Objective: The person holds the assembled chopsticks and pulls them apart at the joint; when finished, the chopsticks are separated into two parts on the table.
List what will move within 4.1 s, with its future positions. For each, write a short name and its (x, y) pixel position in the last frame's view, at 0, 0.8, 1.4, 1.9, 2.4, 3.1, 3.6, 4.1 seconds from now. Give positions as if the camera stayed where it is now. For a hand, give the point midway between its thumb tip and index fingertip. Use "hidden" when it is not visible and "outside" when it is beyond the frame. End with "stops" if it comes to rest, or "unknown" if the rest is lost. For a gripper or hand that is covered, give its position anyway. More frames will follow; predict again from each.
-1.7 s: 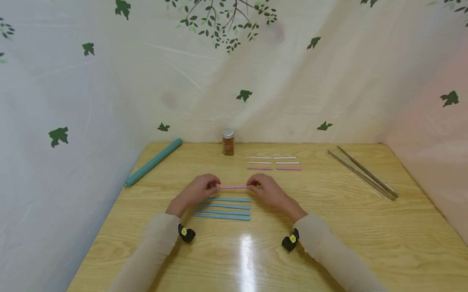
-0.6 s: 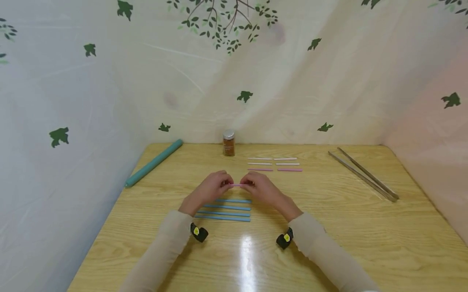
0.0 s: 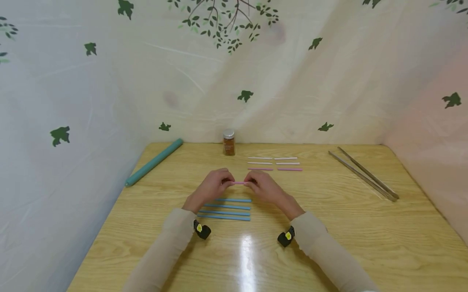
pink chopstick half: (227, 183) (229, 182) (190, 175) (222, 173) (248, 174) (260, 175) stops
pink chopstick half: (251, 183) (253, 182) (297, 171) (301, 171) (300, 175) (294, 176) stops
left hand: (235, 183) (236, 183) (197, 176) (228, 173) (252, 174) (263, 175) stops
right hand: (245, 184) (250, 183) (296, 173) (299, 171) (299, 174) (292, 174) stops

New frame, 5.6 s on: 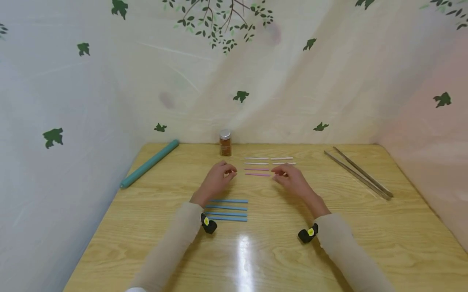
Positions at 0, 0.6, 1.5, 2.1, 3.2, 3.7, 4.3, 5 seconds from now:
blue chopstick half: (212, 200) (212, 200) (208, 200) (217, 190) (223, 188) (197, 181) (228, 179) (253, 181)
blue chopstick half: (235, 201) (235, 201) (234, 202) (242, 191) (246, 189) (279, 181) (292, 176) (291, 182)
left hand: (237, 173) (211, 188) (207, 200) (218, 190) (233, 188) (205, 181) (234, 179) (257, 180)
right hand: (273, 174) (253, 186) (243, 202) (247, 191) (240, 190) (273, 181) (289, 175) (287, 180)

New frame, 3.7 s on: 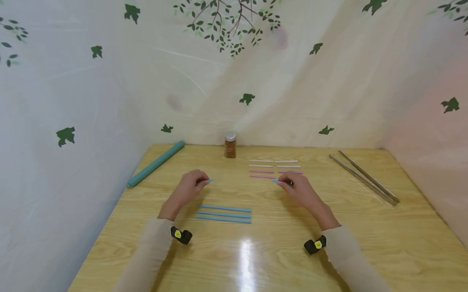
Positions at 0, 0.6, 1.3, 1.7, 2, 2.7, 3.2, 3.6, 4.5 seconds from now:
blue chopstick half: (203, 182) (233, 180) (258, 182) stops
blue chopstick half: (284, 182) (297, 179) (296, 184) (294, 184) stops
left hand: (211, 182) (239, 180) (261, 182) (265, 181) (265, 181) (265, 180) (266, 180) (260, 175) (224, 195)
right hand: (278, 183) (294, 178) (292, 182) (290, 183) (290, 183) (289, 182) (290, 181) (287, 179) (253, 197)

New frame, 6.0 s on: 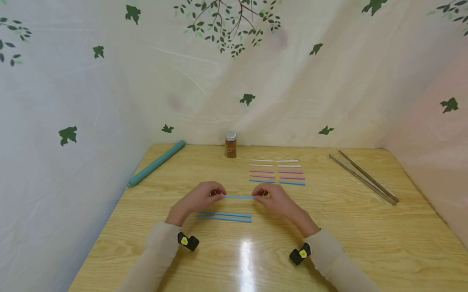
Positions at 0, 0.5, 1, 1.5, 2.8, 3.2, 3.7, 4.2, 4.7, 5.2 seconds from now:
blue chopstick half: (227, 196) (230, 193) (231, 193) (219, 185) (252, 184) (261, 187) stops
blue chopstick half: (252, 197) (255, 194) (256, 194) (269, 188) (297, 185) (294, 188) stops
left hand: (225, 195) (239, 194) (242, 193) (226, 186) (258, 184) (265, 186) (267, 185) (267, 185) (256, 184) (222, 197)
right hand: (254, 197) (247, 193) (247, 195) (264, 189) (295, 185) (291, 188) (290, 188) (291, 187) (286, 182) (270, 189)

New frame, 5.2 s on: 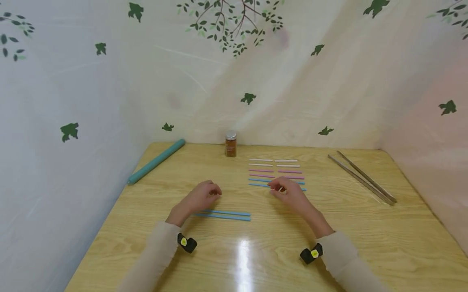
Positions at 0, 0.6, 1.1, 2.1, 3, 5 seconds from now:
blue chopstick half: (211, 212) (211, 212) (211, 209) (228, 193) (233, 192) hidden
blue chopstick half: (237, 213) (237, 213) (237, 212) (253, 194) (257, 193) hidden
left hand: (222, 196) (207, 209) (208, 208) (234, 194) (242, 193) unknown
right hand: (270, 189) (248, 209) (248, 214) (245, 193) (250, 194) unknown

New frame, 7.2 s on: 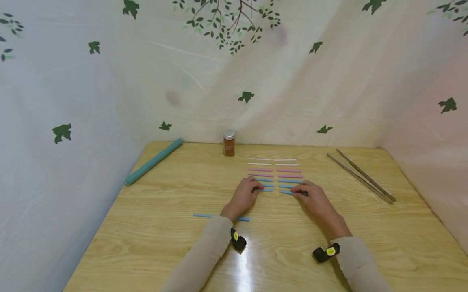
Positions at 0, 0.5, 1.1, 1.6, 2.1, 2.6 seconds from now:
blue chopstick: (218, 217) (218, 217) (218, 217) (218, 217) (224, 218) (239, 205)
left hand: (263, 189) (263, 186) (233, 194) (212, 213) (213, 215) (228, 205)
right hand: (292, 192) (292, 192) (272, 194) (248, 209) (244, 220) (251, 205)

